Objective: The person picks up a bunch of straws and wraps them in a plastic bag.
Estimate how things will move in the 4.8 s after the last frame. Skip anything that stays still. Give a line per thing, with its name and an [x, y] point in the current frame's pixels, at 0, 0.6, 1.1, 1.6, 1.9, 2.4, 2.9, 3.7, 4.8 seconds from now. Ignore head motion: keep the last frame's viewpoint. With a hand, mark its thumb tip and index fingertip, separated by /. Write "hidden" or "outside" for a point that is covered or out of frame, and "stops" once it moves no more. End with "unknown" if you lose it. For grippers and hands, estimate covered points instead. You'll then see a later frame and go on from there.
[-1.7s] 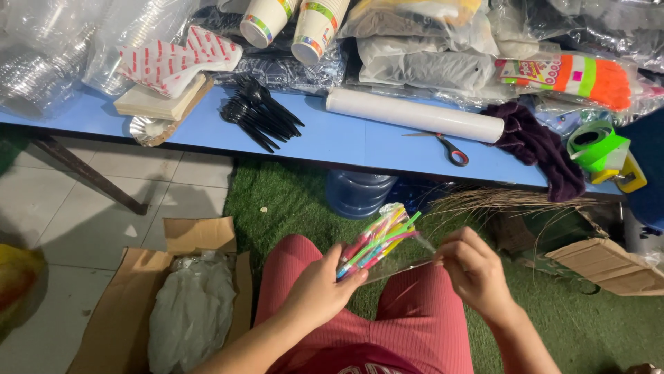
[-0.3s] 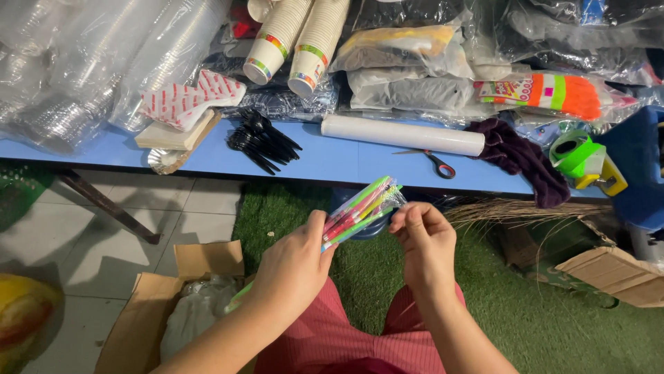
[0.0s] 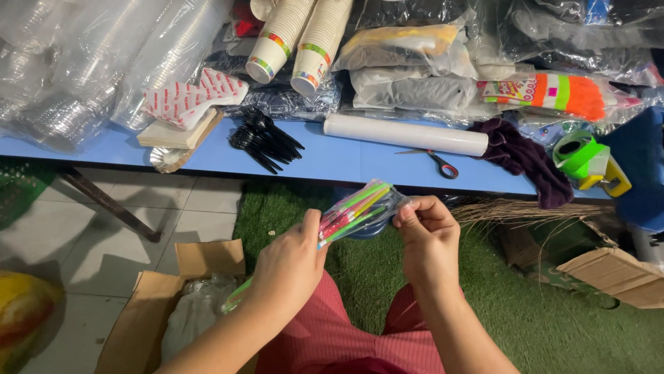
colorful straws in a clear wrapper: [332, 226] [328, 224] [321, 222] [316, 250] [320, 251] [336, 257] [350, 269] [348, 279] [334, 284]
left hand: [326, 245]/[314, 225] [324, 243]/[310, 228] [330, 236]/[316, 224] [324, 224]/[335, 236] [326, 222]/[342, 235] [338, 232]/[359, 228] [361, 219]/[375, 206] [385, 250]/[392, 229] [385, 248]/[383, 231]
right hand: [406, 206]/[407, 209] [389, 203]/[390, 203] [378, 211]/[396, 192] [383, 202]/[404, 181] [385, 205]/[406, 182] [389, 204]/[415, 187] [383, 208]/[402, 197] [400, 215]/[390, 201] [427, 208]/[437, 200]

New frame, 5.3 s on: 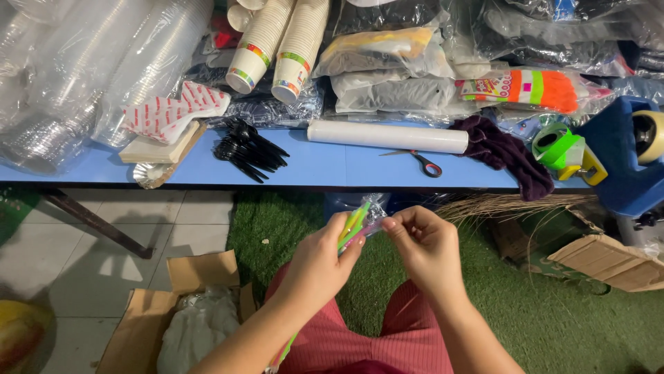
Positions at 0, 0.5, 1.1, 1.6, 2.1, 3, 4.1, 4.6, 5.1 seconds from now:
colorful straws in a clear wrapper: [337, 255] [328, 291] [325, 289] [327, 287] [337, 275] [353, 272] [369, 238] [375, 246] [379, 233]
left hand: [360, 241]/[350, 224] [365, 243]/[371, 235] [351, 235]/[356, 234] [361, 237]/[360, 229] [365, 222]/[359, 216] [369, 232]/[368, 230] [373, 245]/[359, 235] [386, 253]/[383, 230] [383, 236]/[375, 226]
right hand: [387, 222]/[389, 229] [376, 227]/[378, 227] [383, 236]/[381, 237] [399, 224]/[396, 230] [392, 213]/[391, 220] [385, 210]/[385, 216] [402, 216]/[401, 219] [394, 226]/[393, 228] [403, 219]/[401, 221]

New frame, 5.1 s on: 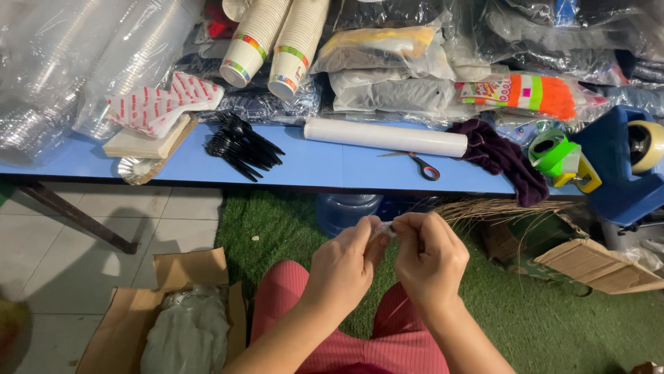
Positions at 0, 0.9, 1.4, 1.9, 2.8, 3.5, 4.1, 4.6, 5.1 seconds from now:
colorful straws in a clear wrapper: [382, 233] [348, 282] [356, 292] [332, 235] [299, 241] [333, 250] [230, 114] [183, 86] [168, 94]
left hand: [386, 236]/[378, 226] [350, 224]/[377, 234] [369, 234]/[384, 247] [306, 155]/[317, 165] [245, 196]/[257, 205] [277, 184]/[297, 206] [252, 152]/[238, 153] [180, 104]/[166, 87] [134, 114]/[109, 94]
right hand: [406, 219]/[405, 221] [377, 281]/[369, 267] [396, 219]/[363, 182] [356, 292]/[352, 309] [391, 262]/[367, 245] [375, 292]/[363, 302] [336, 207]/[334, 195] [331, 160]/[337, 140] [331, 162]/[334, 137]

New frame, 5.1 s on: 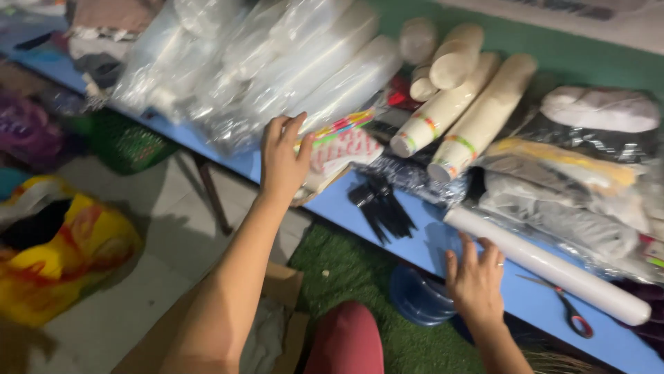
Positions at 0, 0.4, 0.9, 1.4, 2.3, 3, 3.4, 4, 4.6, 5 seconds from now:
large translucent white plastic bag: [266, 335] [266, 335] [266, 335] [168, 355] outside outside [145, 337] [169, 185] [394, 372] outside
left hand: [312, 138]/[306, 116] [234, 358]/[224, 340] outside [194, 344]/[196, 344] outside [127, 275]/[142, 257] [29, 223]/[73, 187] [237, 148]/[257, 120] [193, 230]/[182, 228] outside
right hand: [448, 254]/[461, 232] [444, 246]/[456, 234] [450, 241]/[463, 233] [451, 249]/[460, 238] [450, 240]/[460, 229] [458, 274]/[468, 257] [283, 308]/[298, 271] [346, 372]/[375, 258] [504, 328]/[488, 304] [486, 293]/[497, 268]

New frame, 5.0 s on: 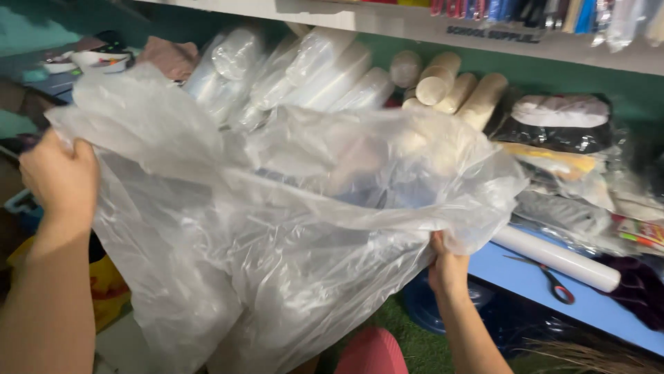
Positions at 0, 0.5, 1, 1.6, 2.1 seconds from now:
large translucent white plastic bag: [290, 229] [290, 241] [344, 281] [338, 302] [350, 296]
left hand: [75, 148]/[74, 145] [79, 217]/[39, 192] [255, 225]/[263, 209] [278, 186]/[282, 173] [270, 176]/[264, 167]
right hand: [434, 233]/[443, 218] [395, 231]/[389, 224] [462, 296]/[465, 276] [356, 327]/[354, 287] [475, 289]/[412, 273]

